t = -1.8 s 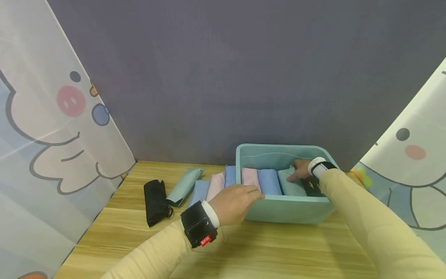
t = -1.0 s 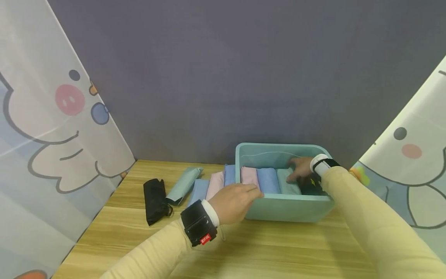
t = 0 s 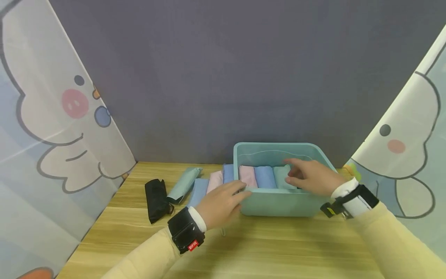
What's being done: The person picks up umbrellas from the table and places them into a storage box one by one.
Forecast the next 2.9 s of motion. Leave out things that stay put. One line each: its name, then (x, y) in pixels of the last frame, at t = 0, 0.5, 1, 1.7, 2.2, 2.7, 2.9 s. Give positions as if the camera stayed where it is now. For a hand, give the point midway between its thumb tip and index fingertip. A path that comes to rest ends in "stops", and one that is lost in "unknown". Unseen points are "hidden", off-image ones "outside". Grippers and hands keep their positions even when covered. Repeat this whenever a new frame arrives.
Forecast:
mint green folded umbrella: (184, 184) (184, 184) (184, 184) (187, 180) (189, 180) (187, 161) hidden
left hand: (245, 202) (205, 200) (175, 183) (184, 183) (184, 180) (182, 153) unknown
right hand: (285, 172) (292, 193) (294, 195) (292, 193) stops

